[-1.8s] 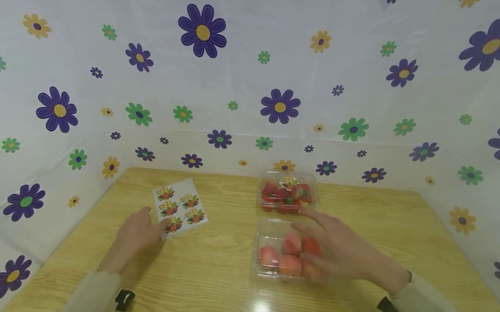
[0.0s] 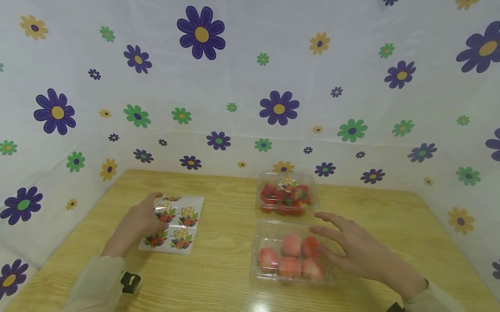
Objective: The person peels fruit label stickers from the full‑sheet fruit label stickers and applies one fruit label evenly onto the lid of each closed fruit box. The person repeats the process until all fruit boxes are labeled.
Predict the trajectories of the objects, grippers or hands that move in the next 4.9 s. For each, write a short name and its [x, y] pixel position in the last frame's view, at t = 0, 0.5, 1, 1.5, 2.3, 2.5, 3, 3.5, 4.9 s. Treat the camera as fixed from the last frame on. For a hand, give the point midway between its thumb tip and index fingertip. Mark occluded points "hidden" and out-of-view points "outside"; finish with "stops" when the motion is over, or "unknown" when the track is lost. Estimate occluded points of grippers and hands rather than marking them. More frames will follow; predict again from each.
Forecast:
white sheet of fruit label stickers: [173, 223] [172, 232] [173, 236] [170, 239] [189, 233] [196, 231] [213, 234] [228, 240] [230, 256]
colorful fruit label sticker: [171, 198] [176, 202] [180, 206] [184, 208] [202, 203] [204, 201] [221, 210] [237, 224] [242, 244]
left hand: [163, 207] [170, 202] [171, 206] [174, 202] [190, 196] [192, 197] [204, 205] [220, 218] [236, 232]
right hand: [303, 235] [303, 235] [305, 237] [305, 236] [288, 232] [278, 229] [262, 221] [248, 221] [243, 233]

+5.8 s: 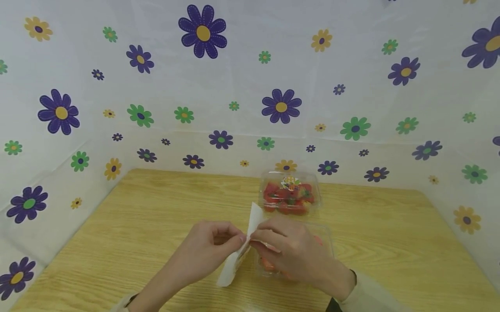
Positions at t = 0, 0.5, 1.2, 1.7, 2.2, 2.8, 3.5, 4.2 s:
white sheet of fruit label stickers: [240, 249] [241, 247] [244, 253] [233, 257] [236, 264] [235, 270] [227, 256] [238, 239]
colorful fruit label sticker: [246, 245] [247, 250] [248, 257] [248, 255] [248, 253] hidden hidden hidden
left hand: [240, 234] [240, 238] [241, 240] [235, 233] [238, 235] [240, 237] [234, 230] [227, 229]

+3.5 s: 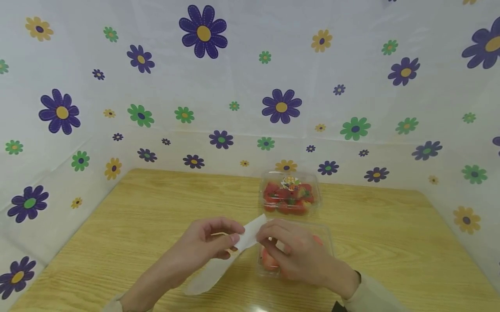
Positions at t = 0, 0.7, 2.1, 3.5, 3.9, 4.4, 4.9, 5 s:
white sheet of fruit label stickers: [227, 256] [238, 238] [218, 224] [178, 204] [187, 209] stops
colorful fruit label sticker: hidden hidden [267, 231] [296, 240] stops
left hand: [234, 229] [227, 228] [200, 207] [179, 224] [176, 231] [176, 221] stops
right hand: [250, 237] [252, 237] [262, 225] [290, 229] stops

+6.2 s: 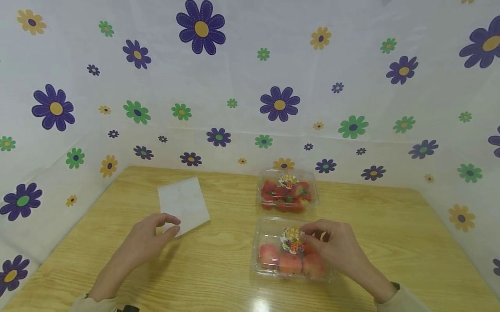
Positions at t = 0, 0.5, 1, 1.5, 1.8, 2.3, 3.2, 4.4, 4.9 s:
left hand: [178, 220] [178, 221] [178, 221] [178, 221] [178, 221] [179, 222] [180, 222] [186, 227] [187, 228]
right hand: [289, 231] [289, 231] [290, 232] [290, 233] [290, 233] [290, 233] [288, 233] [289, 235] [285, 241]

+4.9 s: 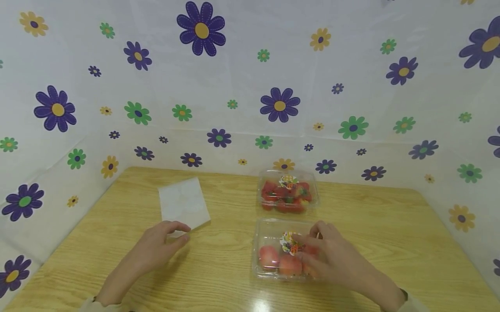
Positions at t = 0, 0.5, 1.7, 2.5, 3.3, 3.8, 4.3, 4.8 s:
right hand: [285, 242] [284, 252] [288, 257] [287, 254] [286, 254] [285, 253] [287, 249] unknown

